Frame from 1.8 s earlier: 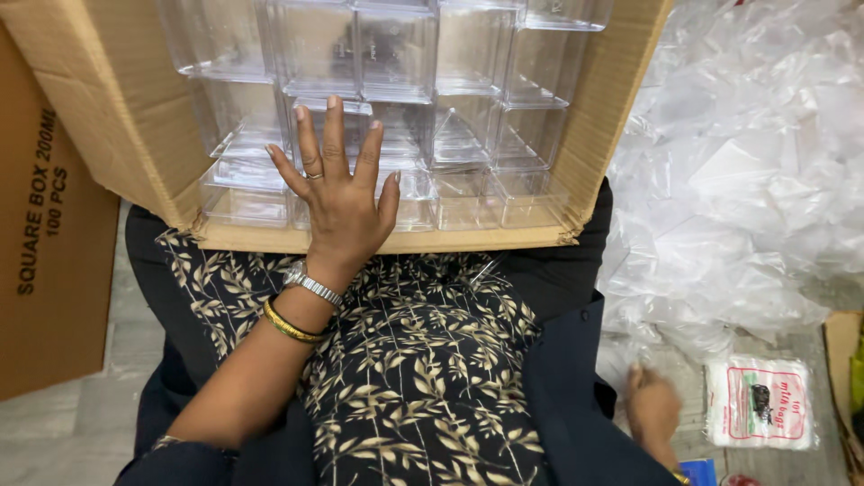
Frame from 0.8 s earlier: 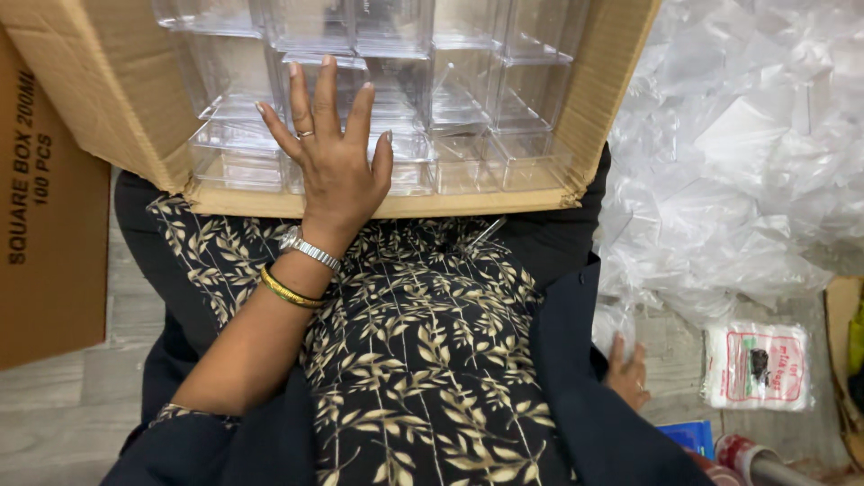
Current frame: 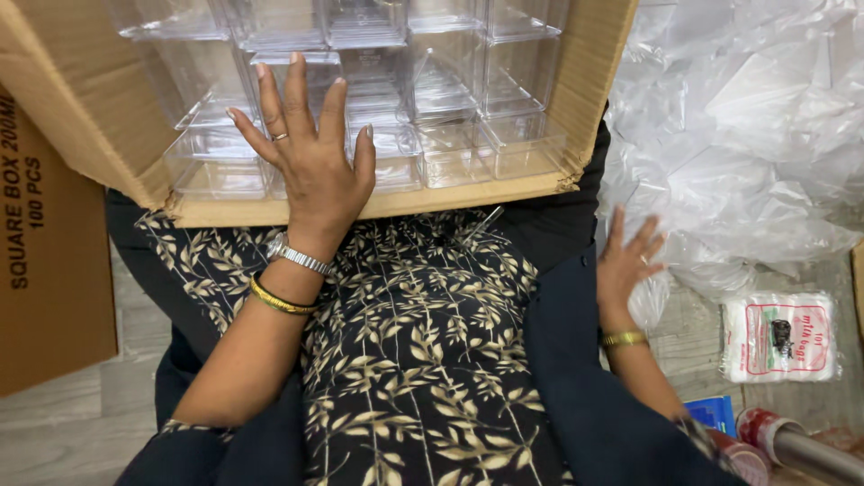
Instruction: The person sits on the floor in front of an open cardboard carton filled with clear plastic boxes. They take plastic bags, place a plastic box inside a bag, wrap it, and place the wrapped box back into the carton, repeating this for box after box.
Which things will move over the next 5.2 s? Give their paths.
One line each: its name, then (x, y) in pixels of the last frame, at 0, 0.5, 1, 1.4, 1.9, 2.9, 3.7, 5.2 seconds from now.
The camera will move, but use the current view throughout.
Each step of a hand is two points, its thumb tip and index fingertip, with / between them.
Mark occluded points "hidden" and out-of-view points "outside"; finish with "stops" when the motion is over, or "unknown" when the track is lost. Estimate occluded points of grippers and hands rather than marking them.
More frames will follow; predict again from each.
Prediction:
printed packet of milk bags: (780, 337) (780, 337) (780, 337) (780, 337) (780, 337) (780, 337) (750, 337) (664, 349)
plastic box wrapped in a bag: (645, 297) (645, 297) (652, 290) (658, 284) (651, 215) (654, 241) (636, 238) (636, 238)
left hand: (363, 131)/(345, 89) (352, 140)/(330, 94) (351, 143)/(328, 96) (353, 145)/(331, 98) (306, 168)/(284, 129) (145, 291)/(155, 293) (192, 241)/(130, 229) (198, 240)/(137, 227)
right hand: (596, 241)/(623, 202) (629, 176)/(653, 137) (601, 163)/(612, 118) (610, 234)/(650, 215) (622, 222)/(688, 225) (651, 275)/(689, 266) (703, 310)/(709, 313) (671, 339)/(694, 330)

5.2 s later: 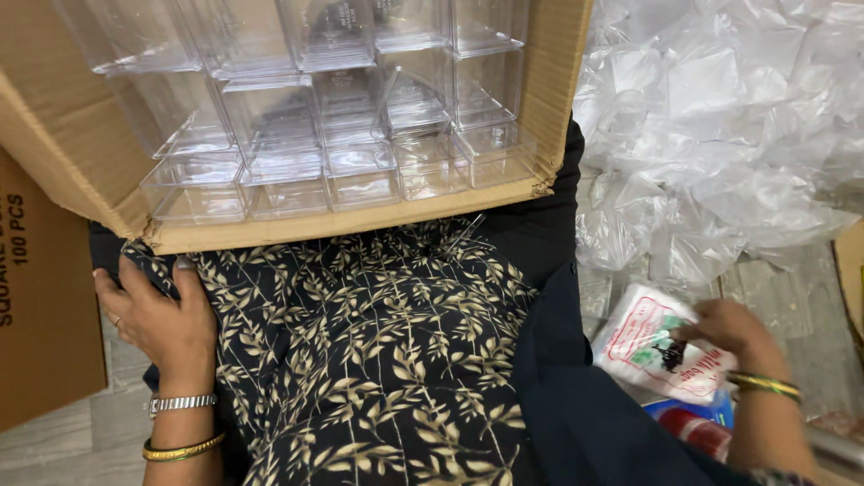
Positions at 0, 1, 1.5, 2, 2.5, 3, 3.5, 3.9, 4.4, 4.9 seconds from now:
printed packet of milk bags: (664, 346) (584, 285) (622, 276) (617, 284) (616, 286) (624, 282) (615, 276) (610, 271) (610, 279) (605, 269)
left hand: (185, 265)/(123, 255) (183, 268)/(121, 259) (184, 267)/(121, 258) (186, 267)/(123, 256) (186, 266)/(124, 256) (187, 266)/(124, 255) (186, 267)/(124, 257) (184, 266)/(121, 255) (166, 271)/(101, 259) (152, 289)/(92, 277)
right hand: (671, 335)/(693, 324) (584, 277)/(598, 275) (595, 272)/(606, 262) (590, 298)/(604, 291) (607, 286)/(612, 296) (626, 281)/(626, 283) (660, 281)/(646, 276) (583, 286)/(601, 280) (602, 271)/(615, 266) (566, 147)/(637, 87)

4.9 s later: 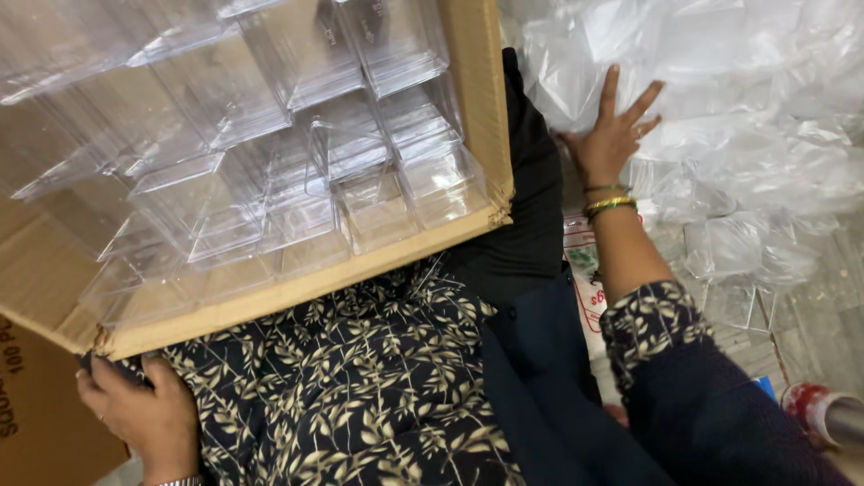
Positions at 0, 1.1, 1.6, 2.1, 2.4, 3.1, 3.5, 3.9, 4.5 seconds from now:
printed packet of milk bags: (586, 277) (586, 277) (586, 277) (586, 277) (621, 266) outside (817, 348) stops
flat white stack of plastic bags: hidden (691, 107) (686, 88) (637, 154) (583, 245) (583, 245) (591, 225) (593, 209) (596, 211)
left hand: (152, 358)/(96, 357) (140, 372)/(103, 376) (144, 368)/(108, 376) (150, 356)/(99, 359) (157, 352)/(99, 350) (164, 348)/(105, 343) (166, 349)/(109, 346) (176, 338)/(119, 342) (95, 384)/(59, 375)
right hand: (552, 133)/(618, 56) (613, 108)/(636, 74) (669, 70)/(666, 68) (734, 146)/(719, 151) (611, 286)/(648, 285) outside (588, 233)/(595, 219) (613, 205)/(621, 187) (618, 185)/(638, 196)

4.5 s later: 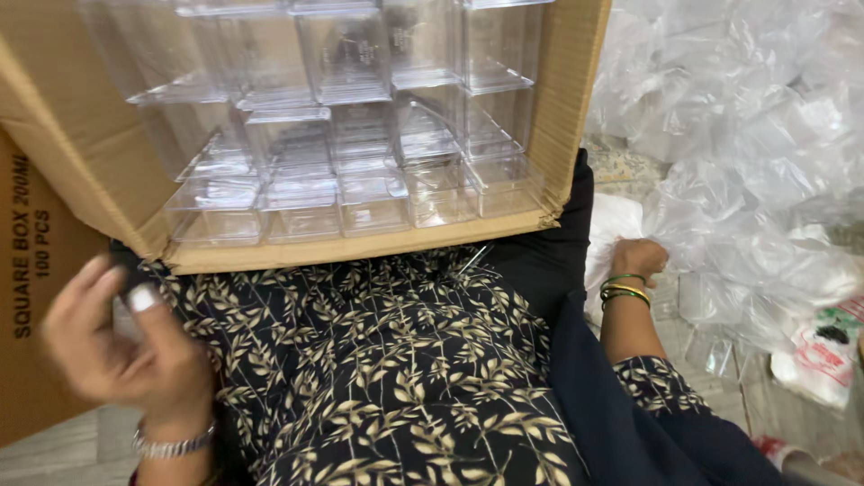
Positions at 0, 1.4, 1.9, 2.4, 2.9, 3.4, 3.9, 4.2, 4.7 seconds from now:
bunch of thin plastic bags: hidden (672, 264) (690, 290) (795, 239) (397, 201) (416, 244) (399, 193) (402, 192) (411, 239)
left hand: (146, 295)/(118, 276) (436, 216)/(438, 194) (463, 241)/(464, 221) (499, 255)/(503, 259) (354, 177)/(388, 152) (400, 228)/(409, 160) (405, 206)/(410, 185) (413, 203)/(413, 193) (402, 199)/(427, 213)
right hand: (622, 233)/(638, 246) (798, 275)/(790, 264) (812, 301)/(808, 280) (862, 272)/outside (462, 299)/(475, 293) (486, 136)/(478, 140) (444, 182)/(456, 185) (445, 179)/(449, 180) (390, 227)/(399, 210)

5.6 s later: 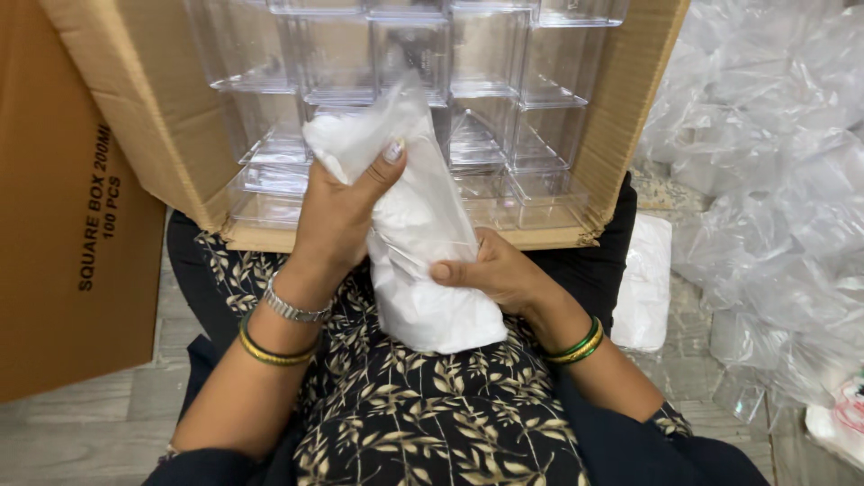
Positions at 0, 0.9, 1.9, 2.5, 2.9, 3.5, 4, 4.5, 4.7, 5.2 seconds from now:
bunch of thin plastic bags: (412, 229) (403, 215) (430, 168) (414, 82) (414, 112) (391, 253) (400, 237) (413, 242) (408, 232) (342, 268)
clear square plastic box: (409, 57) (409, 57) (409, 57) outside (475, 25) (445, 207) (438, 344) (489, 323) (619, 225) (661, 192)
thin translucent plastic bag: hidden (447, 196) (472, 183) (459, 41) (466, 72) (441, 226) (423, 352) (473, 335) (603, 230) (643, 201)
left hand: (405, 160)/(411, 131) (413, 152)/(398, 128) (430, 71)/(445, 100) outside outside (411, 163)/(416, 161) (443, 239)/(435, 248) (467, 202)/(457, 208) (452, 209)/(453, 207) (389, 244)/(399, 235)
right hand: (433, 274)/(413, 253) (480, 159)/(492, 144) (548, 68)/(530, 89) outside outside (513, 171)/(489, 128) (510, 293)/(442, 255) (534, 282)/(475, 248) (664, 213)/(619, 172) (748, 184)/(709, 156)

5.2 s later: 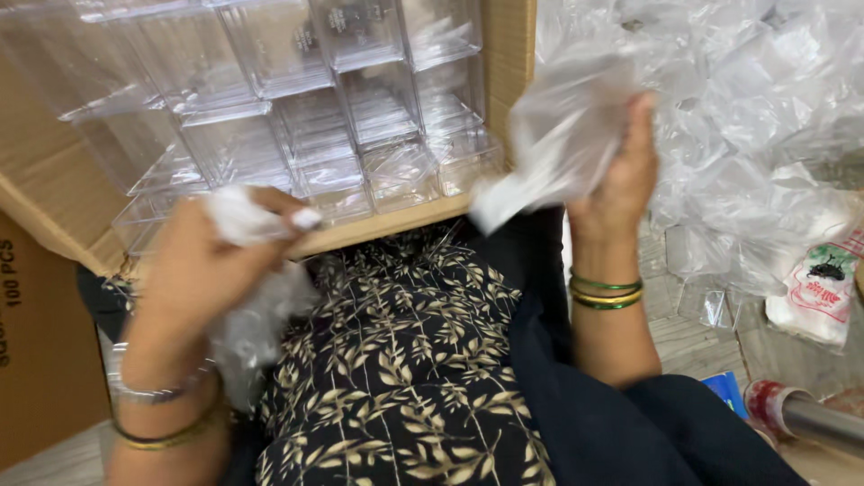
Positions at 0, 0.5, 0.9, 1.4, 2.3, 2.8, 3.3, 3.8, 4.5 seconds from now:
bunch of thin plastic bags: (257, 283) (330, 253) (326, 214) (314, 217) (305, 235) (267, 247) (248, 265) (52, 310) (284, 257)
thin translucent plastic bag: hidden (426, 263) (605, 61) (643, 7) hidden hidden hidden hidden hidden
left hand: (302, 247)/(313, 235) (386, 201)/(377, 196) (293, 111)/(288, 107) (273, 96)/(276, 106) (228, 112)/(241, 114) (182, 117)/(226, 120) (106, 130)/(154, 139) outside (329, 183)/(324, 158)
right hand: (653, 101)/(613, 80) (480, 167)/(454, 190) (688, 20)/(668, 24) outside (297, 183)/(285, 143) (326, 255)/(353, 253) (375, 279)/(364, 272) (765, 209)/(757, 203) (375, 155)/(372, 143)

